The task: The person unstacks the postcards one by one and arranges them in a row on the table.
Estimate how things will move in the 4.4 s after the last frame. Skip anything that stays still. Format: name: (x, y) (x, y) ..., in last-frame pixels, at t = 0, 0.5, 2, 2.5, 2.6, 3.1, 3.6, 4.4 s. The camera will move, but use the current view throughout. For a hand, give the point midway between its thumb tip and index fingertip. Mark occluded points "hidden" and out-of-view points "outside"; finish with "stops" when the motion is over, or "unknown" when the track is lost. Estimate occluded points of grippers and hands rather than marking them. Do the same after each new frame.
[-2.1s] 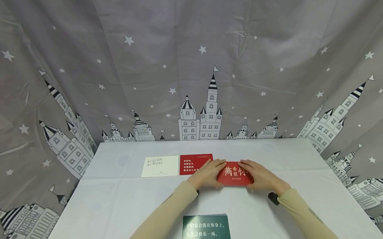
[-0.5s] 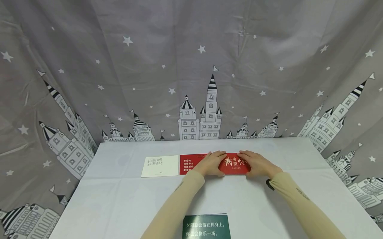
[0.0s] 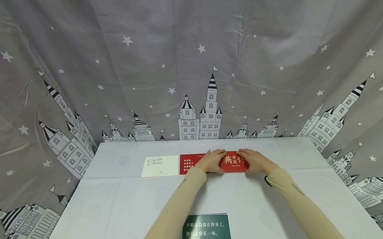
left hand: (218, 162) (218, 162) (216, 164) (214, 167) (213, 168) (211, 176) (202, 194) (197, 219)
right hand: (234, 162) (234, 161) (233, 161) (232, 162) (231, 164) (226, 175) (221, 189) (211, 215)

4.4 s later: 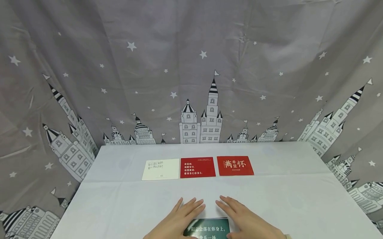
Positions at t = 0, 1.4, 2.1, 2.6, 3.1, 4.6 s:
green postcard: (206, 236) (207, 237) (207, 237) (207, 236) (204, 233) (186, 225)
left hand: (198, 223) (194, 238) (194, 238) (194, 236) (189, 232) (170, 226)
right hand: (212, 219) (206, 236) (206, 237) (208, 235) (205, 234) (188, 226)

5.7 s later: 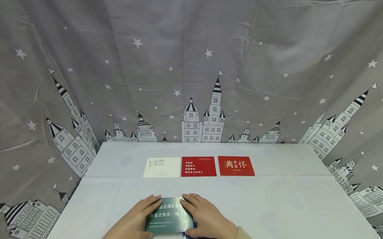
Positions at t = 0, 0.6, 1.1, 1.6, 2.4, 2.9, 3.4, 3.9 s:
green postcard: (169, 215) (161, 210) (154, 208) (148, 205) (138, 202) (135, 200) (133, 198) (132, 197)
left hand: (152, 217) (143, 213) (137, 210) (131, 207) (121, 205) (119, 202) (118, 199) (116, 199)
right hand: (174, 215) (167, 210) (161, 207) (155, 205) (144, 202) (141, 200) (140, 198) (138, 198)

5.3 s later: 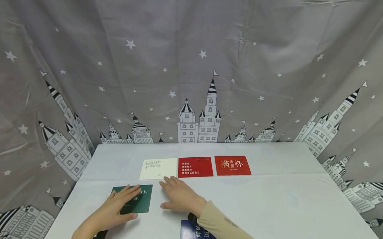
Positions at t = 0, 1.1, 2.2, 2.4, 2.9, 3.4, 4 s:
left hand: (135, 201) (162, 206) (181, 226) (184, 233) outside stops
right hand: (154, 194) (190, 199) (206, 217) (206, 226) (204, 234) stops

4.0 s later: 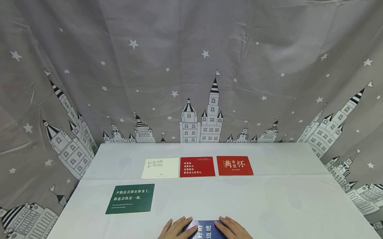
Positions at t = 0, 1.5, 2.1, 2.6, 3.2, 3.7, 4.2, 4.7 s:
blue postcard: (205, 237) (198, 230) (193, 225) (188, 218) (184, 209) (181, 204) (179, 199) (176, 197)
left hand: outside (183, 233) (178, 229) (170, 221) (166, 213) (163, 208) (161, 202) (159, 199)
right hand: (205, 236) (200, 232) (195, 225) (192, 218) (189, 209) (185, 203) (183, 199) (181, 196)

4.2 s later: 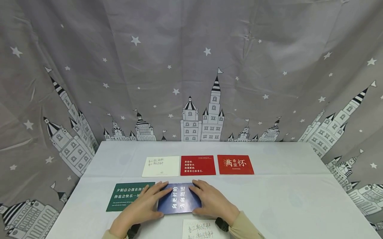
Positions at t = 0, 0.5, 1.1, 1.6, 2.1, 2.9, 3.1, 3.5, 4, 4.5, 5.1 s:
right hand: (184, 198) (181, 195) (179, 193) (179, 193) (179, 193) (180, 194) (183, 195) (189, 198) (197, 201) (205, 205) (210, 209)

